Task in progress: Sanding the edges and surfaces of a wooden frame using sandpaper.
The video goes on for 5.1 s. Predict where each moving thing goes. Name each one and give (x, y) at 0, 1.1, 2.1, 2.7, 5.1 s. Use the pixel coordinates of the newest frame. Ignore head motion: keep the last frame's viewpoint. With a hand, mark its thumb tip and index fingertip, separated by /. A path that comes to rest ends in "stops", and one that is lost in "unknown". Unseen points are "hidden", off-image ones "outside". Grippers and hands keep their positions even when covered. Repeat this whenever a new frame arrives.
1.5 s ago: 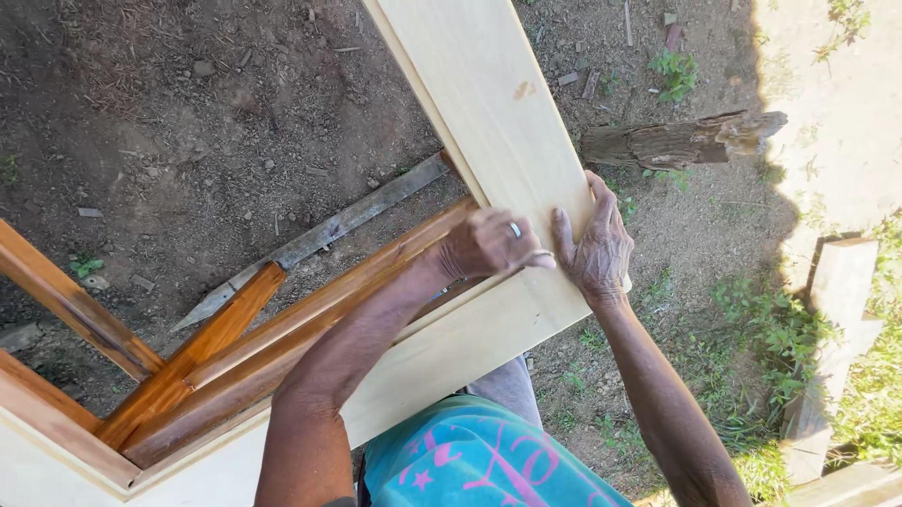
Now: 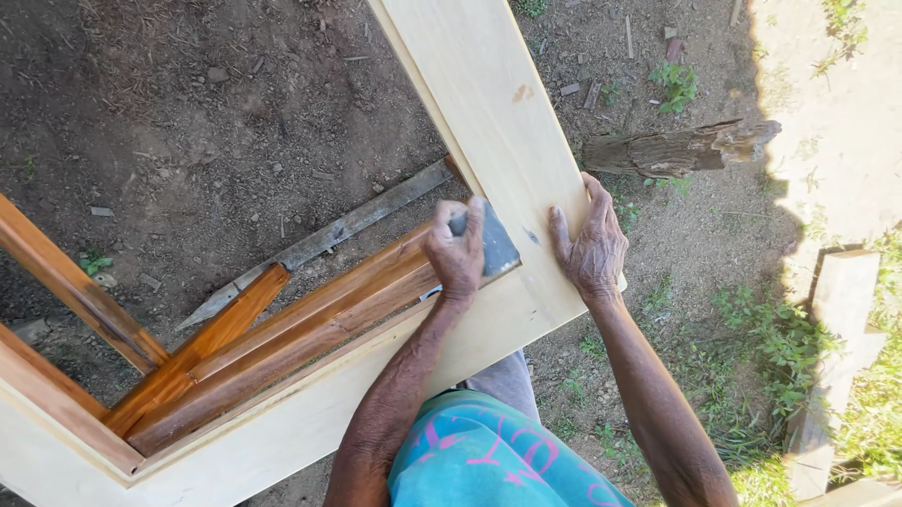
folded gray sandpaper: (490, 239) (487, 234) (492, 239) (474, 206) (293, 343)
left hand: (477, 201)/(471, 219) (470, 186)/(466, 203) (478, 192)/(471, 210) (455, 157)/(453, 177) (269, 339)/(270, 361)
right hand: (555, 211)/(589, 177) (555, 212)/(590, 179) (555, 213)/(590, 179) (555, 214)/(589, 182) (418, 44)/(440, 19)

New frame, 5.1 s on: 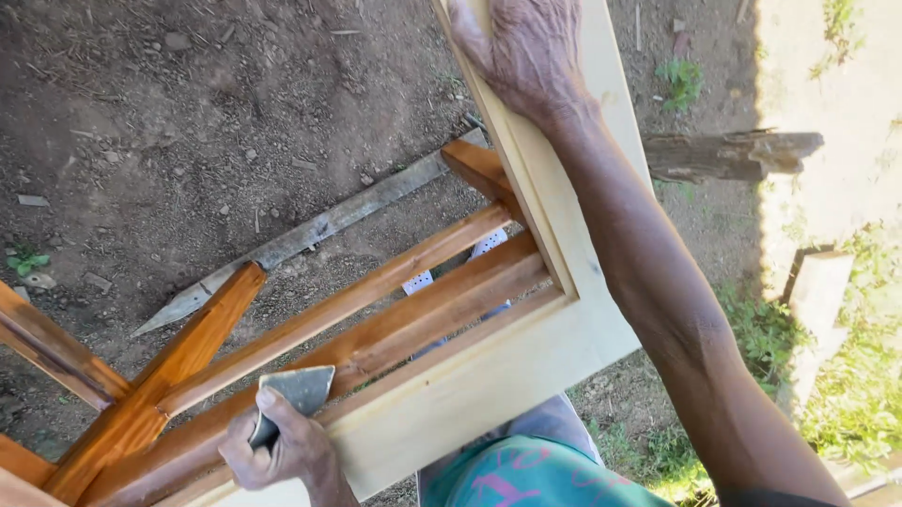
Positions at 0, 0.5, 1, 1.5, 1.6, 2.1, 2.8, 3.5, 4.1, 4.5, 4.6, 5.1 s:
folded gray sandpaper: (293, 394) (310, 400) (317, 393) (452, 310) (416, 319) (470, 326) (417, 378) (475, 355) (530, 326) (548, 289) (543, 294) (552, 262)
left hand: (263, 393)/(264, 417) (281, 385)/(280, 403) (259, 402)/(271, 401) (438, 277)/(428, 285) (398, 293)/(396, 290) (405, 372)/(403, 369) (277, 476)/(264, 470) (286, 466)/(275, 460) (305, 461)/(281, 453) (336, 427)/(282, 447) (338, 424)/(284, 445) (347, 418)/(294, 442)
right hand: (464, 30)/outside (719, 271)/(768, 230) (536, 238)/(576, 175) (489, 387)/(477, 374) (529, 354)/(504, 346) (472, 346)/(479, 306) (427, 392)/(408, 356) (482, 355)/(477, 345) (533, 315)/(513, 311) (549, 261)/(535, 279) (541, 265)/(530, 280) (547, 252)/(534, 260)

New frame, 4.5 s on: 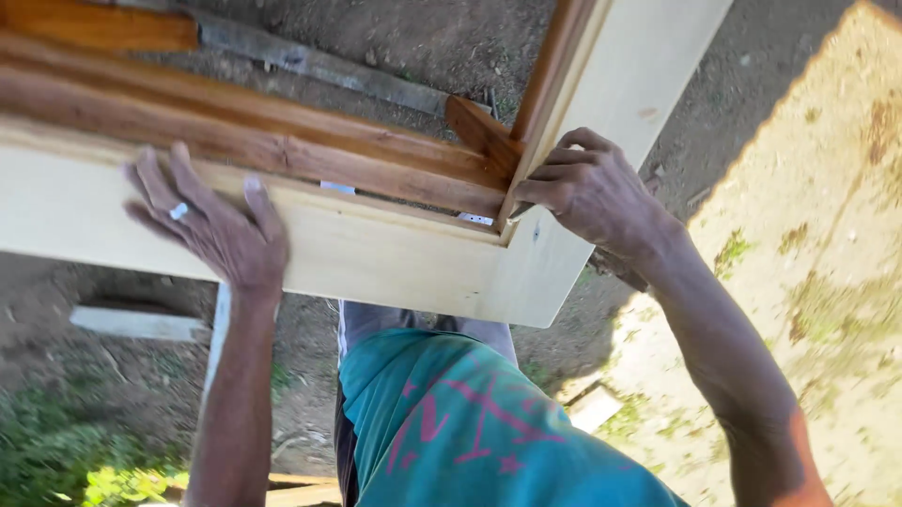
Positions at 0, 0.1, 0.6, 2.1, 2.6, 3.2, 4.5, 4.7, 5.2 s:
folded gray sandpaper: (521, 210) (511, 214) (532, 199) (555, 179) (527, 239) (531, 242) (554, 155) (529, 223) (520, 246)
left hand: (242, 176)/(165, 149) (245, 176)/(168, 149) (262, 177)/(187, 153) (268, 177)/(212, 163) (270, 178)/(213, 161) (265, 178)/(203, 161) (257, 174)/(189, 152) (261, 177)/(191, 151) (260, 183)/(203, 155)
right hand: (542, 189)/(519, 195) (530, 189)/(511, 195) (537, 188)/(522, 187) (546, 166)/(539, 170) (529, 198)/(522, 207) (529, 213)/(519, 216) (540, 141)/(540, 151) (527, 186)/(519, 197) (519, 226)/(510, 223)

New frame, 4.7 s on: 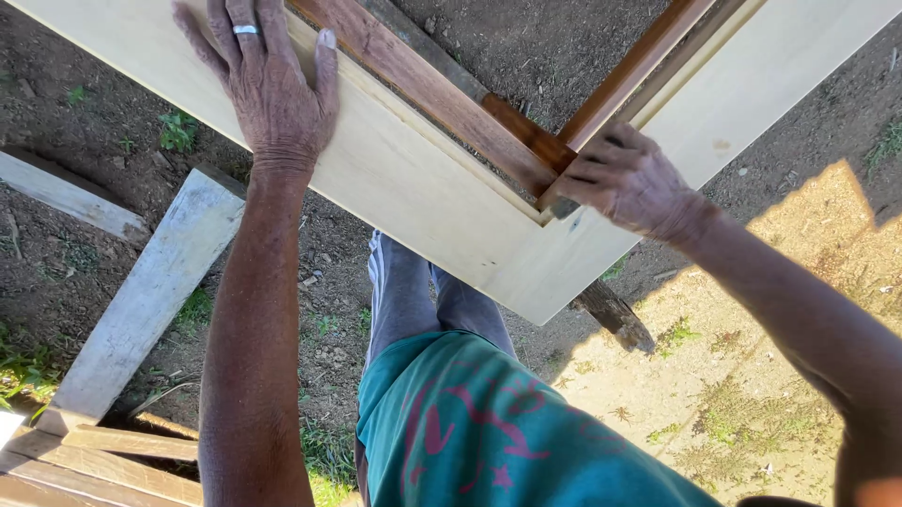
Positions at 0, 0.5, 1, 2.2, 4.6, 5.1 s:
folded gray sandpaper: (564, 206) (549, 224) (578, 188) (726, 45) (562, 205) outside
left hand: (318, 42)/outside (317, 45)/outside (317, 45)/outside (304, 64)/(267, 7) unknown
right hand: (576, 169)/(565, 175) (555, 204)/(549, 196) (593, 157)/(577, 160) (712, 20)/(697, 34) (584, 172)/(567, 176) outside

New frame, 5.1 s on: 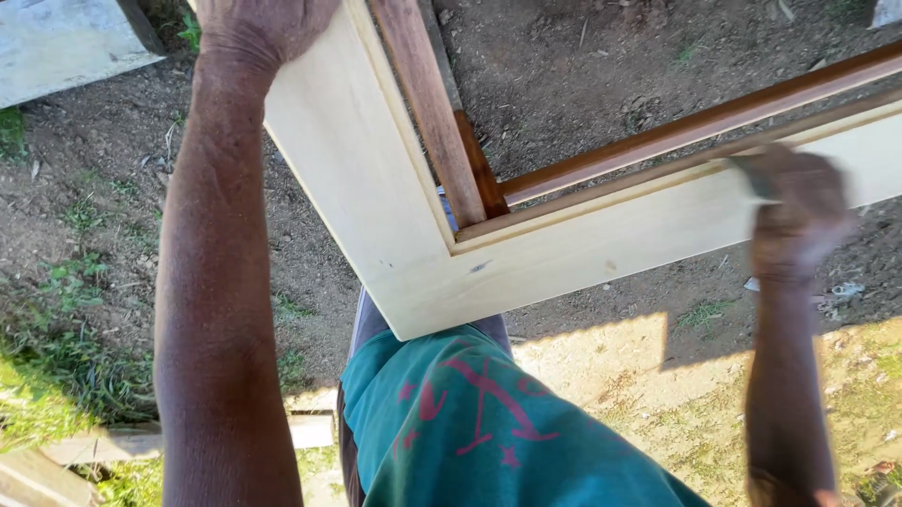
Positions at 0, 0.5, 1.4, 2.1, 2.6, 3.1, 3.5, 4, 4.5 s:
folded gray sandpaper: (754, 177) (624, 220) (787, 148) (715, 176) (577, 212) (467, 245) (467, 253) (653, 171) (505, 226)
right hand: (741, 173)/(731, 165) (615, 214)/(610, 203) (786, 137)/(784, 118) (690, 181)/(702, 154) (585, 213)/(565, 192) (494, 239)/(460, 226) (485, 246)/(453, 232) (663, 169)/(629, 168) (532, 221)/(487, 214)

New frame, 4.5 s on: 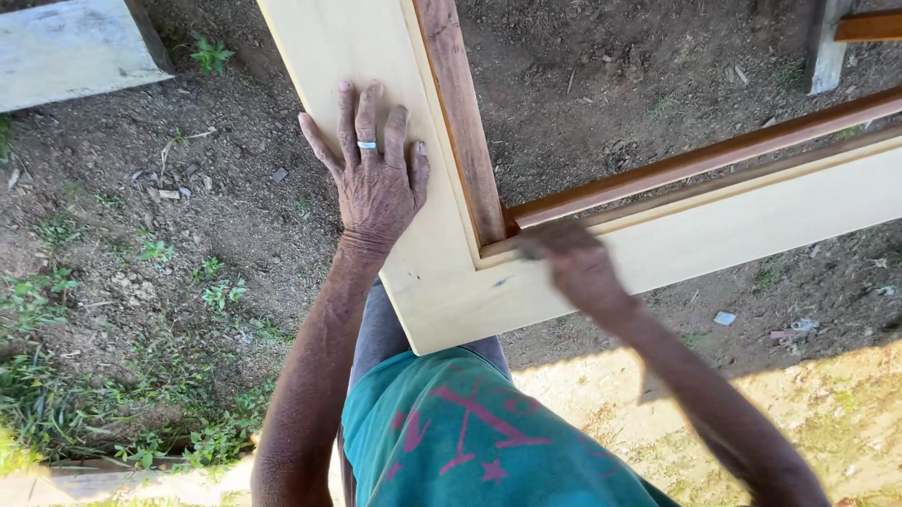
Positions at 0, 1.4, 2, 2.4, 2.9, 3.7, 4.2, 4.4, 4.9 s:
folded gray sandpaper: (533, 249) (517, 268) (494, 269) (691, 202) (493, 268) (501, 269) (598, 248) (689, 222) (625, 251)
right hand: (557, 246)/(517, 238) (541, 259)/(506, 250) (511, 273)/(487, 250) (697, 196)/(681, 192) (510, 264)/(491, 252) (514, 260)/(494, 256) (600, 263)/(571, 252) (674, 225)/(654, 212) (632, 239)/(612, 232)

